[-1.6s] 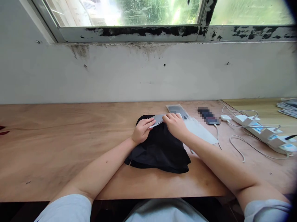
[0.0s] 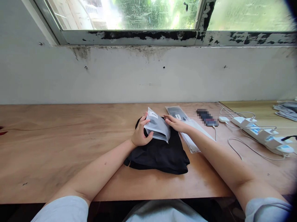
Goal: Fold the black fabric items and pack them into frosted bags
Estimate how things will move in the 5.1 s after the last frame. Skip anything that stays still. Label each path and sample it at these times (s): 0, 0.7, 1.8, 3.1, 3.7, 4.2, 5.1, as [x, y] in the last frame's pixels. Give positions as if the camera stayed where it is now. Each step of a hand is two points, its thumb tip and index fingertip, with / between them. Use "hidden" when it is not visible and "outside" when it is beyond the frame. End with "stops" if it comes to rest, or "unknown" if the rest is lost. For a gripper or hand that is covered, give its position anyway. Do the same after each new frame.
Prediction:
frosted bag with barcode label: [157, 125] [160, 120] [197, 134] stops
black fabric garment: [157, 126] [159, 125] [158, 125] [159, 126] [159, 126] [159, 126] [148, 120]
left hand: [153, 132]/[150, 121] [154, 133]/[145, 115] [147, 122]/[149, 122] [147, 122]/[150, 122] [148, 122]/[150, 122] [145, 122]/[149, 126] [143, 111]/[144, 110]
right hand: [166, 120]/[162, 116] [169, 113]/[170, 115] [197, 127]/[199, 124] [181, 127]/[179, 123] [177, 127]/[177, 123] [173, 119]/[172, 119] [161, 134]/[153, 110]

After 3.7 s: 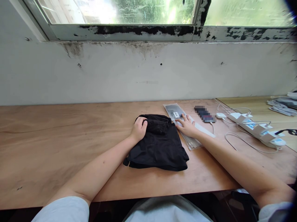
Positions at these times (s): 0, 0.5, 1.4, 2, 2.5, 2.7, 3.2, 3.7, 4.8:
black fabric garment: [157, 124] [157, 124] [146, 119] [149, 116] [150, 103] [153, 108] [158, 139] stops
frosted bag with barcode label: [174, 112] [174, 112] [174, 112] [174, 112] [174, 112] [174, 112] [174, 112] [175, 112] [173, 95]
black fabric garment: [174, 111] [174, 111] [174, 111] [174, 111] [174, 111] [174, 111] [174, 111] [175, 111] [173, 96]
left hand: [146, 121]/[148, 121] [143, 120]/[147, 124] [141, 110]/[142, 108] [151, 119]/[149, 114] [128, 98]/[130, 97] [118, 93]/[124, 93] [143, 118]/[140, 111] [157, 140]/[153, 123] [159, 136]/[158, 126]
right hand: [176, 125]/[175, 121] [171, 116]/[170, 117] [160, 132]/[151, 108] [151, 116]/[149, 109] [176, 97]/[174, 90] [189, 95]/[188, 86] [176, 113]/[176, 111] [181, 115]/[185, 115] [180, 95]/[183, 96]

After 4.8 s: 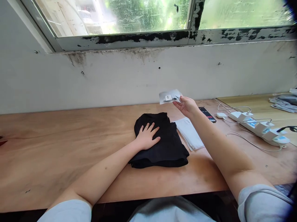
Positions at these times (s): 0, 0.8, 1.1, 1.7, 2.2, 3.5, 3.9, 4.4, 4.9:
frosted bag with barcode label: [170, 97] [154, 115] [154, 115] [154, 114] [154, 114] [153, 114] [155, 114] [153, 117] [154, 117]
black fabric garment: [170, 97] [154, 117] [154, 116] [154, 115] [154, 115] [153, 116] [155, 115] hidden hidden
left hand: [160, 138]/[159, 128] [148, 130]/[150, 121] [148, 130]/[150, 120] [148, 130]/[150, 121] [148, 130]/[150, 120] [151, 128]/[152, 119] [149, 126]/[153, 120] [148, 125]/[153, 121] [146, 123]/[146, 118]
right hand: [179, 97]/[182, 97] [154, 127]/[154, 121] [154, 128]/[154, 122] [154, 128]/[152, 121] [155, 130]/[152, 119] [154, 127]/[151, 124] [155, 126]/[152, 126] [164, 118]/[163, 119] [170, 114]/[169, 115]

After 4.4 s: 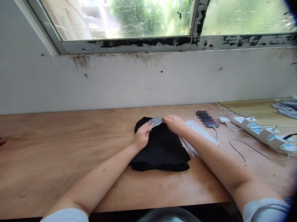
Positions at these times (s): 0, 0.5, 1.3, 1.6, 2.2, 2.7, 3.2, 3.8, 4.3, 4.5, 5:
frosted bag with barcode label: [156, 121] [158, 122] [159, 126] [159, 126] [162, 123] [191, 113] [198, 136] [194, 141] stops
left hand: [150, 129]/[154, 124] [148, 126]/[148, 122] [149, 128]/[142, 119] [152, 130]/[145, 119] [156, 136]/[145, 117] [149, 130]/[147, 120] [147, 127]/[146, 120] [150, 129]/[149, 124] [147, 129]/[150, 123] [155, 140]/[157, 130] [155, 124]/[156, 124]
right hand: [166, 122]/[165, 123] [172, 118]/[172, 119] [165, 122]/[164, 118] [164, 123]/[165, 118] [168, 114]/[169, 117] [195, 101]/[194, 97] [197, 127]/[199, 122] [182, 135]/[177, 126] [169, 118]/[166, 116] [170, 134]/[165, 129] [164, 135]/[157, 129]

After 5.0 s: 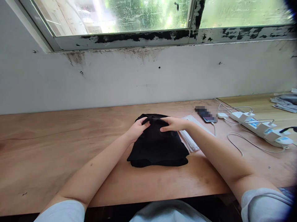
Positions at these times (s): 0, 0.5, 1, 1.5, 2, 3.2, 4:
frosted bag with barcode label: [194, 131] [194, 131] [194, 131] [194, 131] [194, 131] [193, 136] [153, 113]
black fabric garment: [155, 128] [155, 122] [152, 125] [151, 117] [156, 124] [158, 136] [159, 142]
stack of frosted bags: [191, 139] [191, 139] [191, 139] [191, 139] [191, 139] [194, 136] [153, 114]
left hand: [153, 121]/[154, 121] [158, 127]/[153, 120] [149, 128]/[151, 123] [140, 118]/[142, 111] [123, 108]/[123, 100] [141, 147]/[145, 140] [138, 119]/[148, 120]
right hand: [162, 132]/[155, 126] [157, 114]/[154, 111] [153, 134]/[153, 117] [163, 115]/[160, 109] [187, 105]/[185, 94] [183, 133]/[185, 132] [160, 124]/[156, 122]

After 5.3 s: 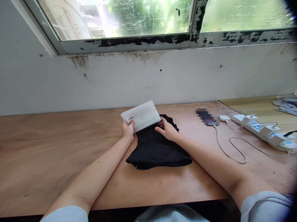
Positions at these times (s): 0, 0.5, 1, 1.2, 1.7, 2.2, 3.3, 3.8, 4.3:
frosted bag with barcode label: [141, 116] [142, 118] [148, 123] [149, 125] [143, 122] [147, 125] [154, 136] stops
black fabric garment: [159, 142] [172, 139] [188, 135] [188, 135] [187, 134] [189, 132] stops
stack of frosted bags: [141, 117] [142, 118] [148, 125] [149, 125] [143, 122] [147, 126] [154, 137] stops
pile of black fabric garments: [159, 147] [172, 142] [188, 138] [188, 138] [186, 138] [189, 136] stops
left hand: [134, 120]/[132, 117] [133, 121]/[131, 119] [139, 124]/[138, 121] [140, 125]/[136, 117] [135, 121]/[125, 115] [137, 123]/[132, 121] [146, 129]/[143, 127] [159, 150]/[159, 136] [151, 130]/[147, 123]
right hand: [157, 128]/[160, 118] [172, 132]/[169, 123] [194, 129]/[183, 120] [191, 126]/[183, 118] [167, 120]/[172, 115] [166, 123]/[170, 118] stops

